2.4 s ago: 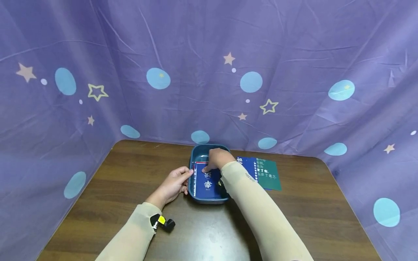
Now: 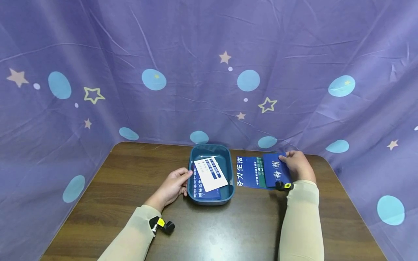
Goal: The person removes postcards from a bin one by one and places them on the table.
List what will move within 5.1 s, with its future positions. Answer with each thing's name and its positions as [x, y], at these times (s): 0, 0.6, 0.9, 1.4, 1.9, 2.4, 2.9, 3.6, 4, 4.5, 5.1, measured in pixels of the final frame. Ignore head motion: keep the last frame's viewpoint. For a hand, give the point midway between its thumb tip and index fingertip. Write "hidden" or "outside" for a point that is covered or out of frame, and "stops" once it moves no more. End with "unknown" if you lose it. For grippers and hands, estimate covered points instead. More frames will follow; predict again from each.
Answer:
white postcard with blue text bars: [211, 174] [211, 174] [211, 174] [211, 174] [211, 174] [205, 176] [203, 171] [230, 161] [253, 158] [280, 167] [280, 175]
right hand: [277, 159] [276, 163] [265, 151] [230, 148] [204, 155] [202, 165] [202, 155] [229, 147] [252, 146] [280, 155] [281, 168]

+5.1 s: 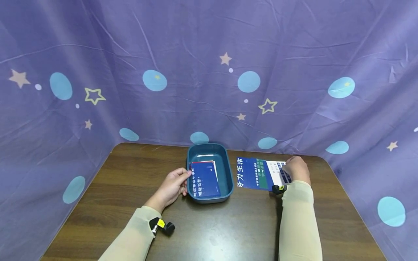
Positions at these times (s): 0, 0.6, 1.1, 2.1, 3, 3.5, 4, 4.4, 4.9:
blue postcard with two lines of white text: [205, 179] [205, 179] [205, 179] [205, 179] [261, 159] [289, 171] [289, 175] [281, 174] [278, 177]
right hand: [281, 169] [248, 150] [212, 157] [204, 161] [258, 142] [286, 156] [283, 165] [274, 166] [253, 152]

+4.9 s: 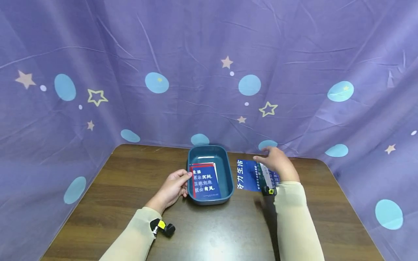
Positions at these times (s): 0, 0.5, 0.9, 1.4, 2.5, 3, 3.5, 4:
blue postcard with four lines of white text: [206, 182] [206, 182] [206, 181] [208, 181] [231, 165] [263, 160] [283, 172] [284, 177]
right hand: [253, 154] [203, 160] [201, 167] [201, 168] [228, 150] [260, 145] [284, 158] [282, 166]

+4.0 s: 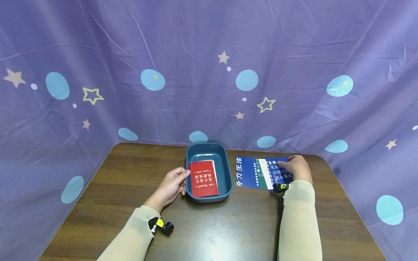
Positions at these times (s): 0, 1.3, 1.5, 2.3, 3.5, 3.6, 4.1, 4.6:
red 'Be Myself' postcard: [204, 178] [204, 178] [204, 178] [205, 179] [255, 159] [261, 160] [283, 168] [284, 172]
right hand: [280, 162] [220, 151] [208, 156] [201, 163] [253, 143] [258, 143] [284, 153] [286, 159]

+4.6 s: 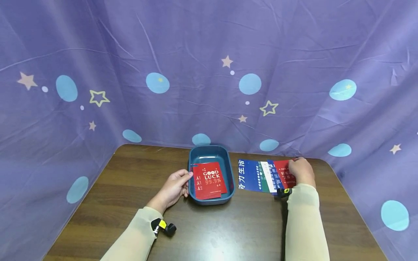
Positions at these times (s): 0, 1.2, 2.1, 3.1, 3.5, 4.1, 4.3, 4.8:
red 'GOOD LUCK' postcard: [212, 179] [212, 179] [210, 180] [248, 153] [276, 161] [292, 174] [291, 174] [295, 177]
right hand: [289, 162] [210, 155] [205, 169] [244, 139] [272, 148] [292, 168] [289, 166] [284, 164]

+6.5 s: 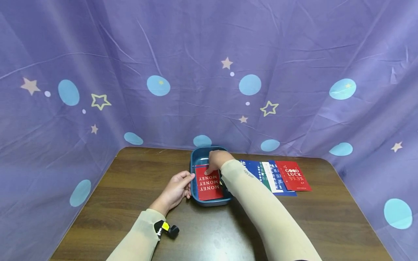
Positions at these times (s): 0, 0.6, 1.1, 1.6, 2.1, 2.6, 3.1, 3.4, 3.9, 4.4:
red 'MONEY MONEY MONEY' postcard: [209, 183] [212, 175] [226, 157] [269, 156] [296, 168] [294, 172] [292, 174] [292, 173] [288, 174] [288, 174]
right hand: [204, 168] [208, 162] [224, 143] [268, 140] [298, 156] [288, 162] [285, 166] [286, 167] [268, 152] [216, 153]

